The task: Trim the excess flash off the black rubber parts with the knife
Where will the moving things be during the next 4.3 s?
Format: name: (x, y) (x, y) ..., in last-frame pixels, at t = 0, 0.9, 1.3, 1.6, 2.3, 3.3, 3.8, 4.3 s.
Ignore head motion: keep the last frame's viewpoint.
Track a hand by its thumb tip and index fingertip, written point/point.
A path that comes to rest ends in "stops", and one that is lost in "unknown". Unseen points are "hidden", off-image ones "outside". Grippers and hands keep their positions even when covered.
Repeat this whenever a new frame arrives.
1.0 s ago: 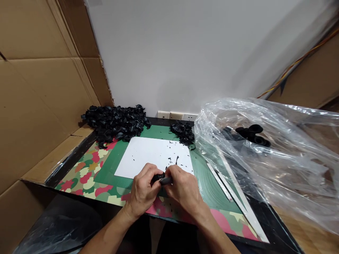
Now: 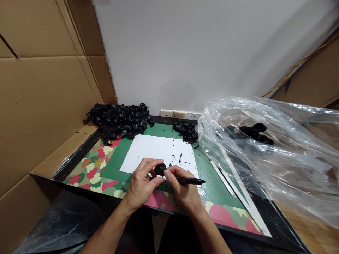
black-handled trimming knife: (186, 181) (190, 175) (190, 174) (188, 170) (189, 170) (204, 176) (200, 172) (197, 171)
left hand: (161, 178)/(164, 162) (162, 170)/(161, 164) (160, 169)/(162, 164) (162, 172)/(163, 167) (163, 168)/(163, 166) (162, 172)/(166, 171) (164, 173)/(169, 172) (166, 173)/(169, 173)
right hand: (165, 171)/(165, 179) (165, 169)/(165, 175) (166, 167)/(166, 175) (166, 165)/(169, 177) (167, 163)/(169, 174) (185, 169)/(176, 170) (181, 169)/(177, 169) (178, 169)/(174, 172)

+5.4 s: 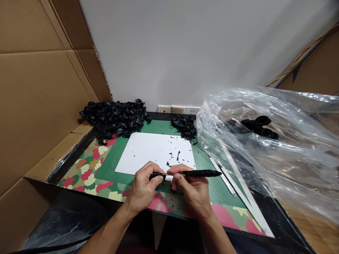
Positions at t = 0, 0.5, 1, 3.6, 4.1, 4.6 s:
black ribbed rubber part: (158, 175) (157, 174) (157, 176) hidden hidden (165, 169)
black-handled trimming knife: (195, 174) (194, 170) (194, 173) hidden hidden (218, 165)

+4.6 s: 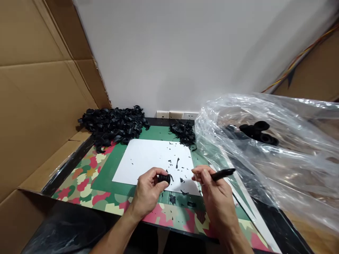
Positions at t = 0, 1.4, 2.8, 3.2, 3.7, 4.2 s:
black-handled trimming knife: (218, 176) (199, 178) (201, 181) (201, 182) (198, 181) (202, 183)
left hand: (167, 183)/(167, 176) (164, 184)/(168, 181) (167, 186)/(171, 183) (168, 187)/(170, 184) (164, 184)/(167, 181) (166, 185)/(170, 182)
right hand: (202, 169)/(194, 173) (176, 179)/(178, 180) (178, 181)/(178, 183) (179, 181)/(178, 183) (181, 184)/(178, 190) (179, 182)/(179, 182)

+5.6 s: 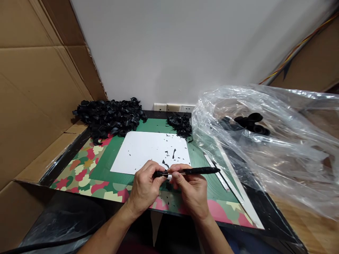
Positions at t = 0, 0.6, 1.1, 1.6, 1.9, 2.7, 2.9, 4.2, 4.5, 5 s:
black-handled trimming knife: (194, 171) (180, 171) (187, 160) (182, 164) (179, 163) (196, 178) (196, 176) (196, 173) (194, 174) (183, 171)
right hand: (172, 171)/(172, 171) (170, 174)/(168, 182) (171, 167)/(171, 172) (167, 168)/(170, 177) (164, 169)/(167, 178) (175, 177)/(175, 174) (176, 176)/(175, 174) (180, 172)/(177, 173) (176, 173)/(175, 174) (175, 172)/(171, 178)

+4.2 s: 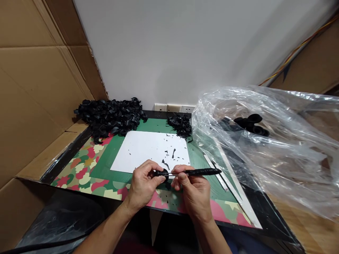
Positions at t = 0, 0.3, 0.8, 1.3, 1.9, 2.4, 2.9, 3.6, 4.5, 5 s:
black ribbed rubber part: (162, 174) (162, 174) (160, 176) (162, 172) (163, 174) (160, 170) (161, 167) (160, 166) (153, 166) (153, 165)
black-handled trimming knife: (195, 172) (193, 173) (182, 170) (199, 171) (194, 170) (200, 167) (189, 164) (177, 161) (169, 160) (168, 159)
left hand: (163, 176)/(163, 173) (163, 178)/(164, 174) (159, 174)/(164, 174) (164, 174)/(164, 172) (165, 176)/(165, 173) (162, 173)/(163, 170) (165, 173)/(162, 163) (161, 172)/(158, 160) (157, 171)/(151, 160) (155, 168)/(151, 159)
right hand: (179, 171)/(176, 172) (176, 172)/(174, 172) (174, 171)/(170, 177) (185, 170)/(180, 171) (179, 169)/(175, 171) (188, 166)/(182, 171) unknown

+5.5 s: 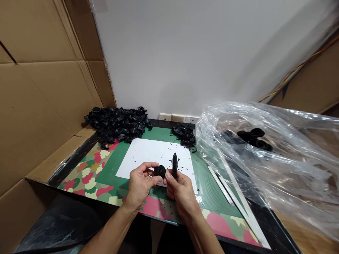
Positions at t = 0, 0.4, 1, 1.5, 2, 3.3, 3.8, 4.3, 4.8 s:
black-handled trimming knife: (175, 167) (175, 167) (169, 172) (179, 166) (178, 167) (176, 169) (186, 169) (177, 164) (179, 158)
left hand: (162, 177)/(158, 165) (164, 179)/(161, 166) (159, 169)/(155, 172) (164, 174)/(159, 163) (163, 172)/(161, 167) (162, 173)/(161, 166) (154, 166)/(155, 172) (156, 166)/(158, 174) (157, 168)/(158, 175)
right hand: (165, 171)/(166, 177) (165, 170)/(166, 178) (159, 176)/(162, 177) (167, 169)/(169, 176) (166, 170)/(167, 175) (163, 171)/(166, 176) (177, 168)/(173, 169) (166, 166)/(164, 166) (167, 162)/(169, 167)

